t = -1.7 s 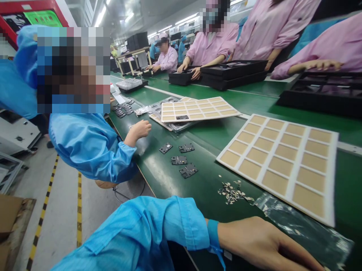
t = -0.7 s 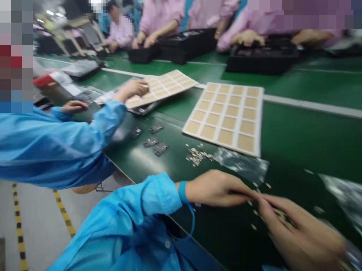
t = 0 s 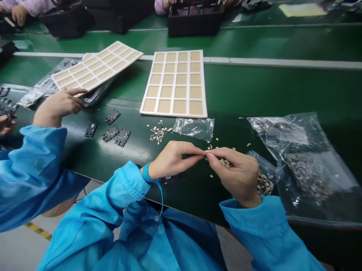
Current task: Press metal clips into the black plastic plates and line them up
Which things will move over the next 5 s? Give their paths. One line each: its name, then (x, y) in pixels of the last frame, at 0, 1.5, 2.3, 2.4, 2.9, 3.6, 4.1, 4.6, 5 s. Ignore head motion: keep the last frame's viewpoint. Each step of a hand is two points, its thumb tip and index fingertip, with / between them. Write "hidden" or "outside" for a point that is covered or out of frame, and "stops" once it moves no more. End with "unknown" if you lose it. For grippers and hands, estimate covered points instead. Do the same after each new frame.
black plastic plate: (176, 178) (176, 178) (176, 178) (176, 178) (174, 181) (207, 154) (206, 156) stops
small metal clip: (205, 154) (164, 110) (139, 98) (141, 97) (159, 112) (192, 146) (198, 153) (197, 154) (199, 156)
left hand: (204, 157)/(209, 158) (167, 117)/(165, 113) (142, 101)/(141, 102) (144, 101)/(144, 102) (163, 114)/(161, 115) (194, 149)/(193, 149) (196, 156)/(196, 156) (196, 156)/(193, 156) (199, 158)/(195, 146)
right hand: (209, 153)/(202, 157) (233, 139)/(227, 137) (162, 144)/(164, 148) (161, 155)/(164, 153) (179, 178)/(172, 177) (206, 144)/(205, 137) (207, 143)/(199, 138) (205, 148)/(201, 140) (206, 149)/(201, 142)

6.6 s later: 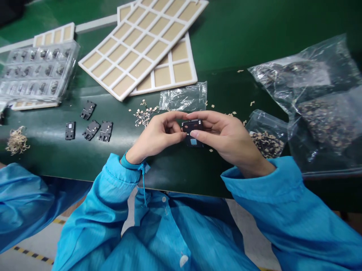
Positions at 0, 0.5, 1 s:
left hand: (187, 136)/(192, 121) (189, 136)/(193, 119) (192, 136)/(187, 136)

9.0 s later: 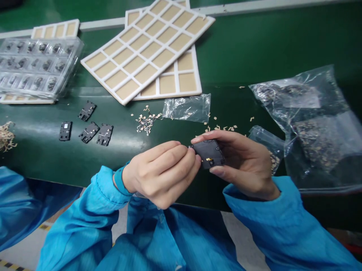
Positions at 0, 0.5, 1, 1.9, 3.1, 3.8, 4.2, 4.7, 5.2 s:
black plastic plate: (208, 154) (206, 152) (215, 146) (202, 151) (206, 156) (209, 146) (209, 146) (211, 150) (209, 149)
black plastic plate: hidden hidden hidden (176, 152) (186, 147) (187, 142) (187, 143) stops
left hand: (188, 170)/(197, 166) (191, 168)/(196, 163) (194, 162)/(202, 142) (204, 154)/(190, 158) (188, 149)/(188, 140) (191, 133)/(178, 149) (191, 134)/(178, 151) (189, 135)/(177, 152) (196, 146)/(187, 147)
right hand: (206, 166)/(205, 137) (205, 164)/(203, 135) (215, 158)/(213, 125) (195, 156)/(193, 165) (202, 150)/(191, 150) (217, 138)/(196, 157) (217, 140)/(198, 159) (218, 144)/(199, 160) (200, 146)/(195, 162)

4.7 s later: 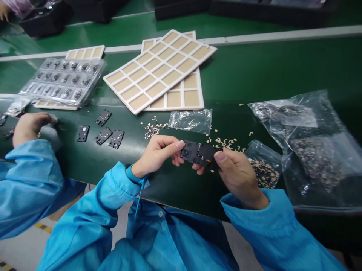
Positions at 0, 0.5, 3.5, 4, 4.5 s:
black plastic plate: (189, 151) (191, 152) (124, 122) stops
left hand: (189, 143)/(180, 157) (196, 152)/(188, 154) (164, 137)/(160, 137) (142, 116)/(139, 110) (167, 106)/(161, 103)
right hand: (213, 151)/(198, 165) (199, 153)/(195, 167) unknown

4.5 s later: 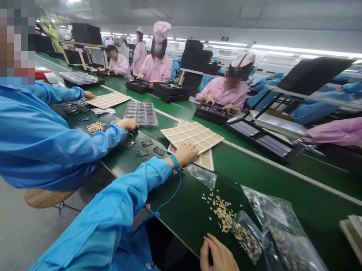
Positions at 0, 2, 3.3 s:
left hand: (198, 157)/(194, 153) (186, 169)/(183, 170) (190, 167)/(185, 169)

